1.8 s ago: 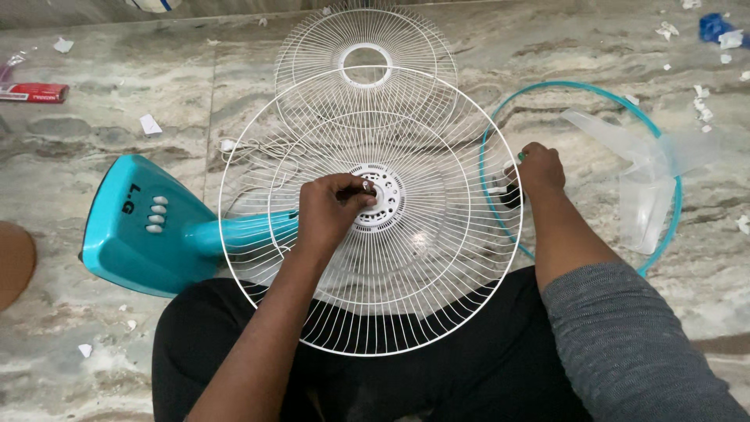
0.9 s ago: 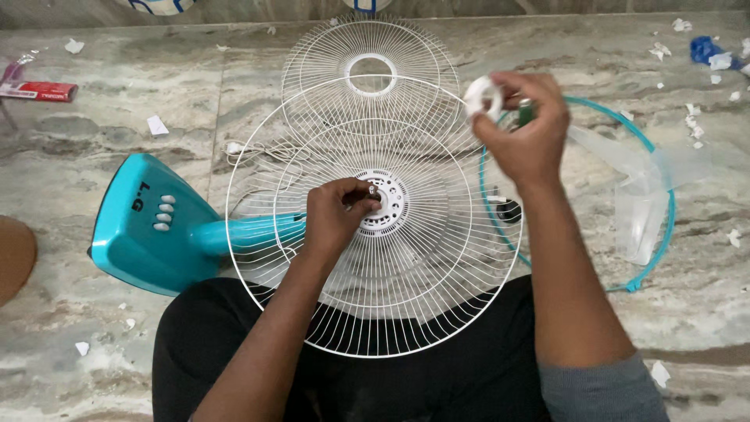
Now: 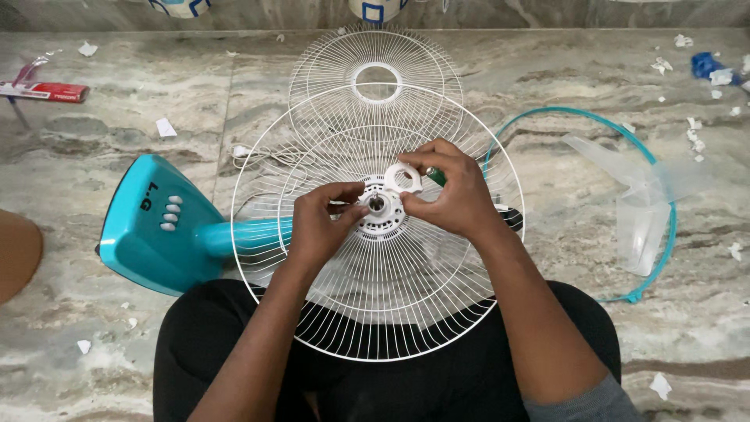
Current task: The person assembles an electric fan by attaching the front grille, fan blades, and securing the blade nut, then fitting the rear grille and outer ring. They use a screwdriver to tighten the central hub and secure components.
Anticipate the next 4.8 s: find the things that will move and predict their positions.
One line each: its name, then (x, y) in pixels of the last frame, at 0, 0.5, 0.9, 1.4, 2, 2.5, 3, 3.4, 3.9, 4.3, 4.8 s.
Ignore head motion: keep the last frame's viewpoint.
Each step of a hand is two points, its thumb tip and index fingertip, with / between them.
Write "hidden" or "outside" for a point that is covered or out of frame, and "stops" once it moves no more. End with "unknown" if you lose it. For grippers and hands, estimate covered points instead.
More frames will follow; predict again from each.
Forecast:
white plastic lock nut: (403, 179) (384, 191) (376, 173) (381, 181) (370, 204) stops
green screwdriver: (436, 177) (422, 186) (457, 166) (428, 177) (399, 202) (398, 200) (403, 204) (398, 199) (395, 201) (399, 195) (396, 192)
left hand: (368, 209)/(362, 185) (386, 220)/(378, 171) (387, 207)/(367, 158) (391, 211)/(374, 164) (380, 231)/(363, 194) (379, 229)/(364, 193) (371, 228)/(364, 188) (370, 222)/(363, 176) (371, 227)/(363, 187) (362, 216)/(369, 175) (353, 204)/(356, 174)
right hand: (405, 199)/(399, 160) (388, 210)/(379, 170) (407, 169)/(408, 149) (388, 184)/(384, 160) (383, 212)/(374, 189) (386, 209)/(376, 189) (388, 217)/(393, 206) (382, 218)/(374, 186) (382, 223)/(376, 191) (381, 221)/(385, 190) (377, 232)/(384, 194)

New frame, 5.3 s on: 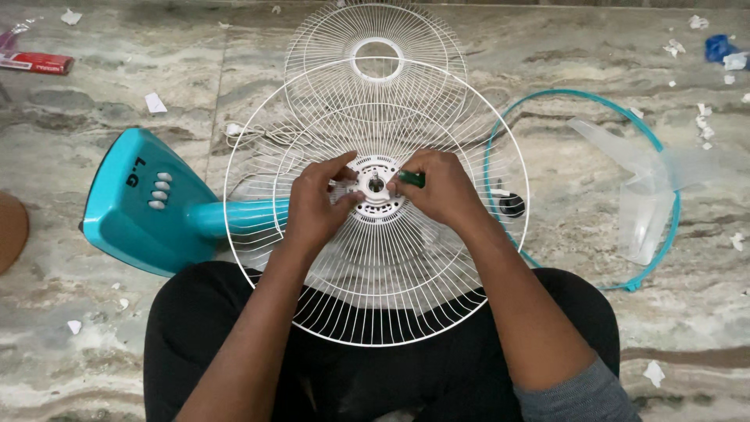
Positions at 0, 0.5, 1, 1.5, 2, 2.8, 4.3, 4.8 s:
left hand: (366, 199)/(359, 151) (367, 206)/(368, 160) (351, 196)/(356, 157) (371, 208)/(359, 155) (381, 220)/(369, 155) (366, 202)/(372, 150) (369, 207)/(364, 161) (371, 208)/(347, 152)
right hand: (393, 189)/(402, 182) (400, 176)/(386, 158) (404, 176)/(387, 156) (395, 174)/(381, 156) (392, 183)/(377, 157) (393, 189)/(379, 161) (384, 212)/(382, 155) (393, 191)/(381, 149)

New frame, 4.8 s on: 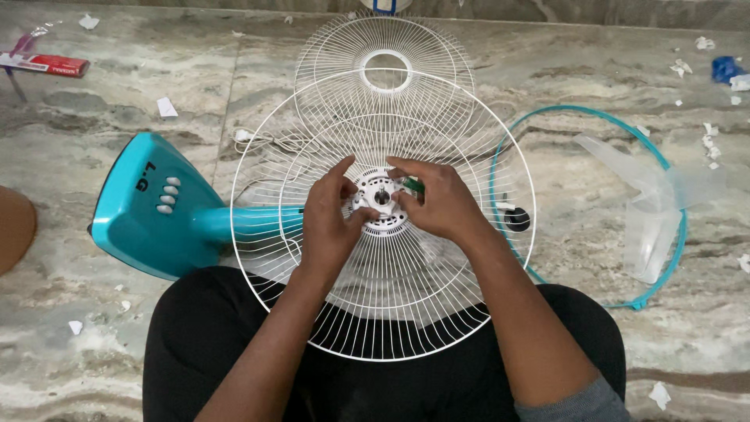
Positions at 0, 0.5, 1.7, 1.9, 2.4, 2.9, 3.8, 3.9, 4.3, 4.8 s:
green screwdriver: (414, 186) (416, 184) (400, 183) (407, 185) (411, 182) (408, 189) (396, 188) (401, 189) stops
left hand: (375, 215)/(353, 159) (392, 231)/(368, 164) (365, 202)/(365, 164) (379, 219)/(370, 165) (384, 216)/(371, 161) (371, 209)/(369, 167) (361, 206)/(374, 171) (363, 203)/(369, 167) (365, 204)/(371, 177) (363, 198)/(358, 175)
right hand: (398, 199)/(387, 156) (409, 197)/(397, 159) (380, 222)/(390, 171) (387, 222)/(392, 173) (392, 211)/(395, 178) (387, 224)/(387, 170) (374, 224)/(392, 188) (380, 226)/(387, 186) (389, 228)/(391, 186) (385, 230)/(391, 183)

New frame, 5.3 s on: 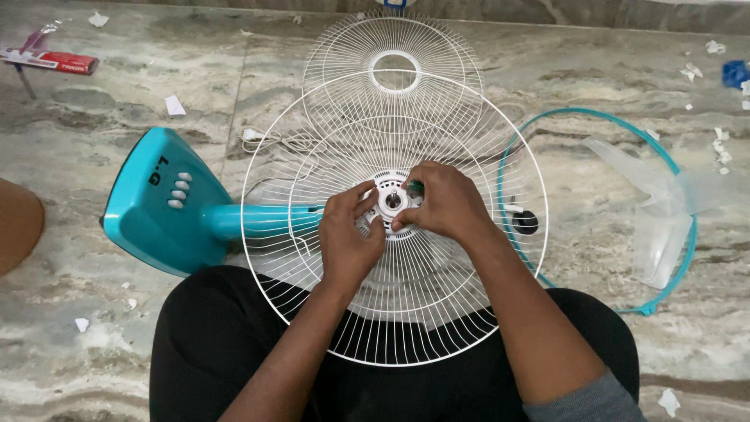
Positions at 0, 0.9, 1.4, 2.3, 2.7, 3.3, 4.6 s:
teal fan base with motor: (197, 206) (197, 206) (197, 206) (195, 197) (196, 190) (195, 191) (202, 189)
left hand: (378, 220)/(371, 183) (397, 224)/(373, 179) (387, 220)/(379, 180) (377, 217)/(381, 184) (372, 212)/(384, 186) stops
right hand: (394, 232)/(412, 194) (403, 217)/(415, 200) (402, 220)/(419, 210) (405, 227)/(416, 217) (403, 231)/(416, 222) (399, 233)/(389, 190) (392, 238)/(403, 195)

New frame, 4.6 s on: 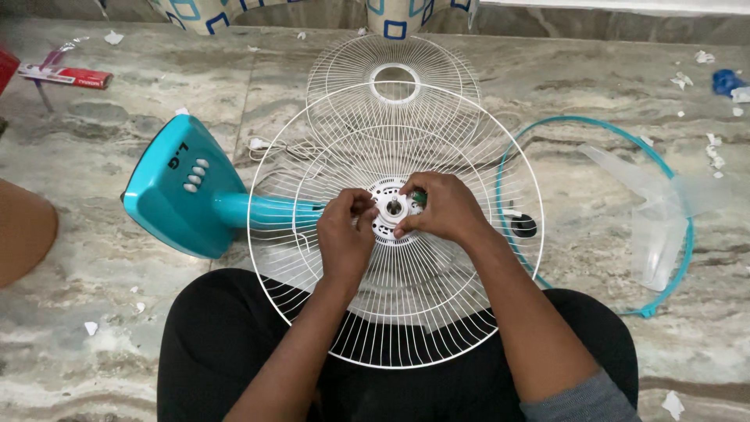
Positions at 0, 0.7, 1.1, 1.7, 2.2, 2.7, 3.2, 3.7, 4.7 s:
white plastic lock nut: (394, 207) (394, 207) (396, 204) (395, 206) (395, 204) (397, 204) (396, 200) (413, 191) (409, 187)
green screwdriver: (420, 197) (420, 194) (420, 203) (420, 202) (423, 199) (427, 197) (425, 192) (449, 182) (551, 162)
white wire fan grille: (395, 215) (395, 213) (398, 213) (399, 213) (397, 213) (399, 212) (400, 208) (417, 202) (416, 197)
teal fan base with motor: (211, 191) (215, 188) (219, 188) (218, 187) (222, 179) stops
left hand: (373, 210)/(368, 199) (373, 214)/(371, 181) (384, 220)/(387, 195) (394, 209)/(386, 196) (397, 212)/(383, 208) (389, 199)/(395, 189) (396, 199)/(390, 186) (415, 182)/(409, 176) (476, 213)/(475, 186)
right hand: (396, 240)/(406, 199) (394, 237)/(411, 202) (393, 228)/(403, 188) (400, 217)/(403, 196) (400, 217)/(405, 196) (407, 209)/(409, 194) (408, 207)/(410, 190) (427, 177)/(419, 173) (537, 152)/(535, 155)

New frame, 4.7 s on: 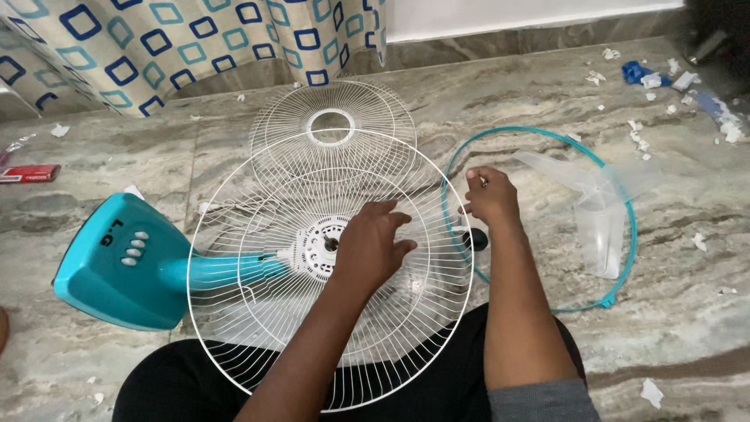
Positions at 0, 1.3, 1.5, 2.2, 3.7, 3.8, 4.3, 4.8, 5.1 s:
green screwdriver: (483, 182) (492, 204) (491, 189) (601, 211) (518, 162) (474, 183) (429, 184) (437, 181) (439, 179)
translucent three-blade fan propeller: (604, 189) (604, 189) (604, 189) (601, 178) (415, 88) (348, 176) (309, 230) stops
left hand: (413, 249)/(407, 222) (409, 244)/(406, 222) (411, 245)/(409, 222) (406, 242)/(406, 219) (265, 203)/(263, 193) (211, 199)/(238, 188) (293, 236)/(306, 225) (297, 235)/(309, 216) (298, 237)/(304, 210)
right hand: (467, 175)/(468, 178) (464, 219)/(483, 211) (472, 199)/(490, 191) (547, 206)/(603, 202) (483, 158)/(490, 143) (430, 177)/(440, 180) (392, 211)/(415, 213) (397, 208)/(419, 210) (399, 207)/(419, 209)

